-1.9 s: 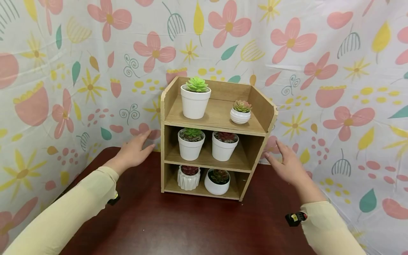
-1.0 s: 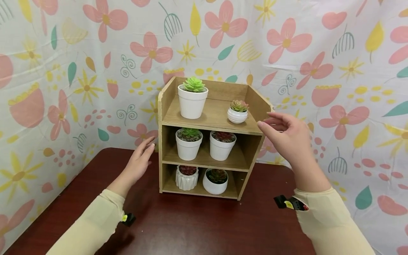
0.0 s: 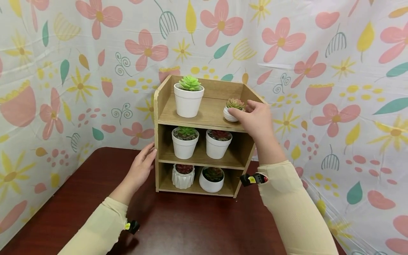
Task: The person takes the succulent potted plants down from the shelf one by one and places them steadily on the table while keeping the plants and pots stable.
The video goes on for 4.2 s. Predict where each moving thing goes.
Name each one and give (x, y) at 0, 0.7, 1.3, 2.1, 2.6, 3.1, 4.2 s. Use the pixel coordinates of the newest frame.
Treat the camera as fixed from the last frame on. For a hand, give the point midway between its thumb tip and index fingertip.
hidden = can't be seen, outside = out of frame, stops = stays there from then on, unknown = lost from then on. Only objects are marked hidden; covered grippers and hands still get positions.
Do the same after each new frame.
small round white pot with pink-green succulent: (233, 111) (231, 111) (230, 111) (230, 111) (233, 113) (246, 125) (264, 161)
right hand: (245, 104) (237, 108) (236, 111) (235, 109) (236, 112) (251, 124) (268, 161)

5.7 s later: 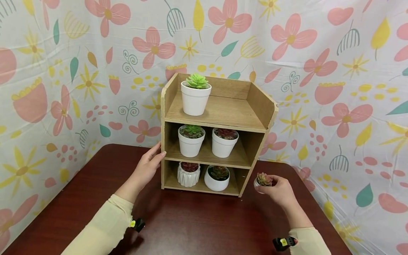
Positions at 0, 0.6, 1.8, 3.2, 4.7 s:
small round white pot with pink-green succulent: (263, 183) (259, 188) (256, 191) (257, 195) (257, 195)
right hand: (266, 183) (264, 188) (260, 193) (264, 178) (259, 150)

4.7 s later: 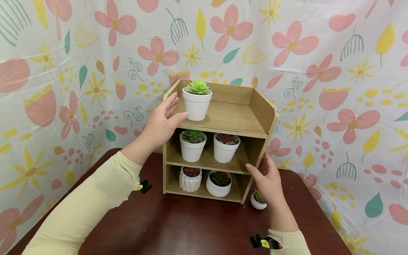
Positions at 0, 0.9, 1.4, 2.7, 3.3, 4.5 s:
tall white pot with bright green succulent: (197, 101) (197, 102) (197, 101) (197, 102) (199, 102) (202, 108)
left hand: (189, 101) (199, 94) (204, 95) (207, 98) (207, 99) (208, 106)

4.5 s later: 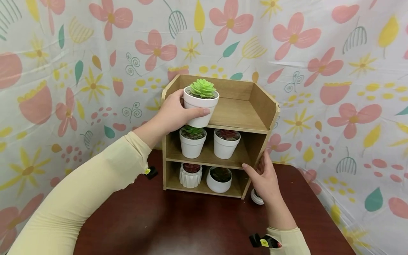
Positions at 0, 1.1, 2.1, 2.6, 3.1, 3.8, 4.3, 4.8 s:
tall white pot with bright green succulent: (201, 104) (171, 125) (148, 147) (146, 153) (145, 160) (145, 169) (146, 172) (146, 172)
left hand: (207, 101) (179, 124) (157, 145) (154, 151) (151, 158) (152, 166) (152, 169) (152, 170)

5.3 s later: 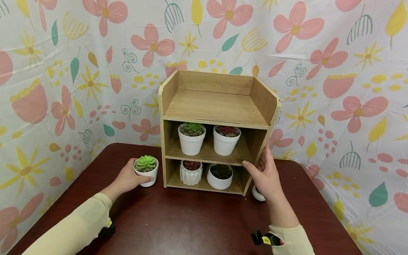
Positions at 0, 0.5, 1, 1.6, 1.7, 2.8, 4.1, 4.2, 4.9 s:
left hand: (153, 169) (152, 170) (150, 166) (156, 146) (160, 143) (169, 137) (170, 141) stops
right hand: (260, 148) (260, 148) (261, 149) (267, 148) (263, 149) (235, 137) (231, 138) stops

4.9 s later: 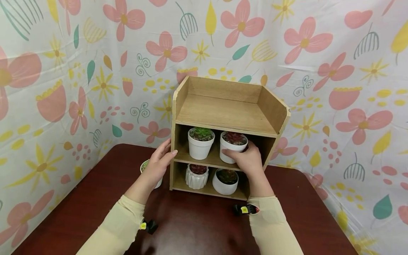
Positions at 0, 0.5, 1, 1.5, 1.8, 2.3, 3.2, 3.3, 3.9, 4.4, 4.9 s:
tall white pot with red succulent: (233, 147) (231, 149) (232, 157) (240, 165) (251, 170) (272, 177) (291, 185) (294, 185) (303, 188) (303, 190) (299, 194)
right hand: (237, 145) (236, 148) (236, 156) (244, 166) (254, 171) (276, 177) (295, 183) (298, 184) (305, 186) (304, 189) (300, 192)

